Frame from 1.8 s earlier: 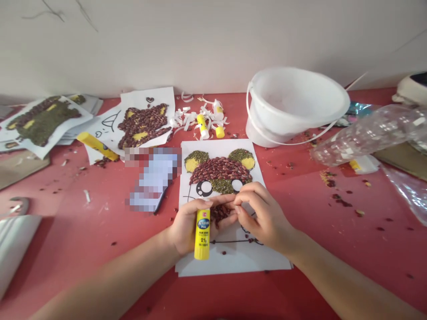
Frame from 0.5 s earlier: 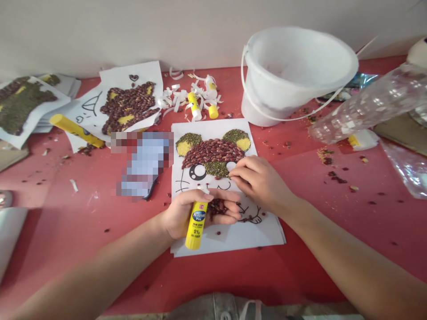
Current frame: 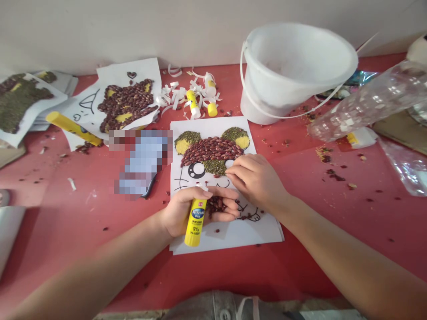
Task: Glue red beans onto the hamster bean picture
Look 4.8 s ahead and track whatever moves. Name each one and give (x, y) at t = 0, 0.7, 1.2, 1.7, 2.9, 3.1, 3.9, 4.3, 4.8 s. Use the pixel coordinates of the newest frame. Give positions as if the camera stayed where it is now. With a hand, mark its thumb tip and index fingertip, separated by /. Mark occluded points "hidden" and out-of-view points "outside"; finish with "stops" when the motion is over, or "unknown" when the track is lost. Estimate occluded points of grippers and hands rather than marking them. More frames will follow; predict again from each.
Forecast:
yellow glue stick: (195, 220) (196, 220) (196, 220) (196, 217) (195, 209) (195, 210) (195, 224) stops
handful of red beans: (216, 205) (215, 205) (216, 205) (215, 199) (212, 192) (212, 193) (215, 208) stops
left hand: (209, 196)/(238, 196) (209, 196)/(237, 197) (209, 196)/(237, 196) (208, 190)/(234, 185) (203, 180)/(227, 171) (203, 181)/(228, 172) (210, 199)/(243, 197) stops
right hand: (229, 172)/(230, 181) (239, 177)/(226, 180) (246, 168)/(233, 167) (245, 170)/(247, 180) (242, 177)/(235, 180) (241, 176)/(236, 180) (237, 173)/(236, 181) stops

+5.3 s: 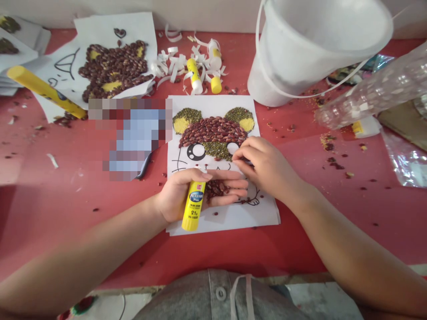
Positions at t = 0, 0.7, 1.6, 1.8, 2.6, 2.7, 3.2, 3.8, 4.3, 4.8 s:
handful of red beans: (216, 188) (216, 187) (216, 185) (216, 185) (217, 186) (217, 185) (216, 183) (215, 179) (220, 194) (211, 185)
left hand: (210, 178)/(244, 179) (210, 177)/(240, 174) (210, 175)/(241, 173) (210, 175)/(240, 173) (209, 176)/(245, 173) (209, 175)/(243, 173) (207, 171)/(238, 165) (199, 168)/(234, 162) (205, 181)/(247, 179) (197, 174)/(233, 164)
right hand: (238, 158)/(236, 164) (245, 148)/(239, 153) (253, 152)/(241, 154) (248, 154)/(235, 155) (242, 158)/(230, 162) (244, 156)/(230, 160) (252, 148)/(251, 154) (253, 153)/(239, 152) (247, 149)/(235, 150) (252, 144)/(248, 150)

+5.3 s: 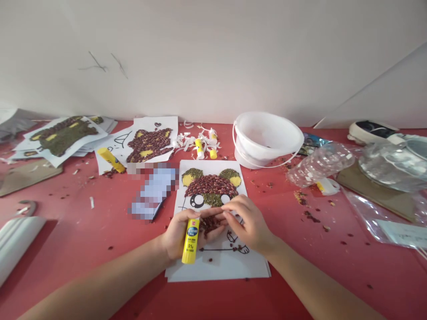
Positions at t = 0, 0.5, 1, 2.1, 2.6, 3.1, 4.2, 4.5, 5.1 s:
yellow glue stick: (191, 239) (191, 237) (191, 237) (193, 242) (196, 243) stops
left hand: (200, 216)/(222, 211) (199, 213)/(222, 207) (198, 212)/(221, 208) (201, 218)/(208, 221) (209, 223)/(212, 222) (228, 240)/(213, 238) (218, 227)/(213, 235) (213, 234)/(215, 235) (223, 237)/(215, 236)
right hand: (228, 212)/(223, 212) (217, 224)/(214, 223) (230, 213)/(219, 215) (211, 225)/(210, 230) (217, 220)/(214, 226) (218, 218)/(216, 225) (218, 224)/(220, 234) (220, 223)/(221, 233) (219, 225)/(219, 228)

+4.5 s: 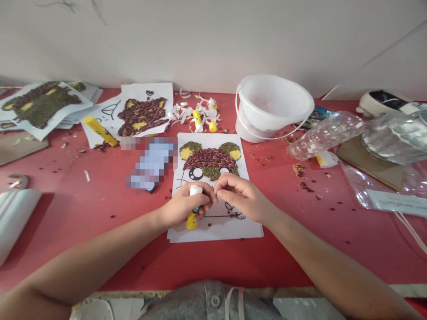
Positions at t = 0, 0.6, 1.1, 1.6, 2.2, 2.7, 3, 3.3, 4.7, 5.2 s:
yellow glue stick: (193, 208) (195, 209) (202, 209) (203, 209) (203, 208) stops
single red bean: (216, 193) (216, 194) (207, 201) (207, 201) (207, 205) (224, 185) (237, 176) (233, 180) hidden (228, 179)
left hand: (210, 201)/(212, 202) (220, 204)/(212, 203) (223, 214)/(215, 217) (223, 214)/(215, 217) (219, 215)/(217, 218) (222, 216)/(210, 213) stops
right hand: (217, 191)/(218, 200) (216, 192)/(216, 195) (213, 199)/(207, 206) (215, 197)/(210, 205) (215, 202)/(210, 210) (226, 184)/(225, 188) (239, 175)/(239, 179) (235, 178)/(234, 182) (230, 178)/(228, 174) (231, 179)/(229, 182)

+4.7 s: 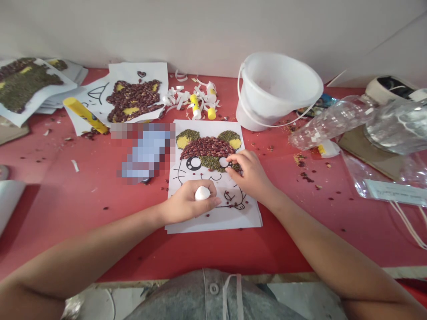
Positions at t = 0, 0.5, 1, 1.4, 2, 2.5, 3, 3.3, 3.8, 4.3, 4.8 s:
yellow glue stick: (202, 196) (201, 196) (202, 195) (193, 202) (191, 199) (193, 200) (195, 203) (197, 200) (202, 203) (201, 205) (202, 206)
single red bean: hidden hidden hidden hidden hidden hidden hidden (226, 176) (219, 184) (218, 184) (216, 193)
left hand: (222, 205)/(208, 203) (222, 204)/(208, 203) (222, 205)/(208, 203) (211, 178)/(203, 184) (202, 173)/(223, 172) (204, 174)/(223, 174) (208, 180)/(228, 176) (213, 182)/(227, 176) (229, 189)/(224, 187) (221, 195)/(218, 195) (234, 207)/(220, 204)
right hand: (229, 168)/(226, 164) (229, 169)/(227, 172) (237, 164)/(232, 165) (241, 165)/(241, 172) (235, 176)/(232, 188) (224, 180)/(218, 183) (224, 181)/(222, 185) (231, 175)/(228, 179) (224, 181)/(224, 187) (223, 182)/(221, 189) (223, 190)/(220, 199)

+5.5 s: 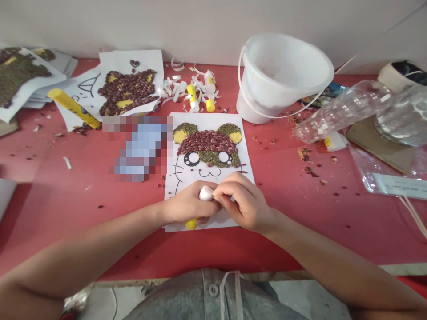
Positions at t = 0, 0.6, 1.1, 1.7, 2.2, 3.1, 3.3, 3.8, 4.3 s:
yellow glue stick: (199, 206) (200, 207) (199, 206) (199, 206) (199, 206) (191, 195) (188, 196) (194, 199) (198, 196)
single red bean: (213, 195) (213, 193) (242, 160) (226, 166) hidden hidden hidden hidden hidden
left hand: (215, 212)/(219, 207) (213, 212)/(213, 211) (222, 213)/(211, 209) (222, 210)/(210, 207) (223, 210)/(211, 208) (195, 163)/(224, 165) (194, 164)/(218, 169) (202, 174)/(226, 170) (214, 179)/(223, 174)
right hand: (221, 194)/(216, 201) (220, 191)/(218, 199) (244, 160)/(243, 165) (228, 166)/(227, 171) (230, 164)/(226, 167) (217, 188)/(211, 190) (212, 187)/(209, 189) (220, 178)/(219, 184) (226, 176)/(223, 179)

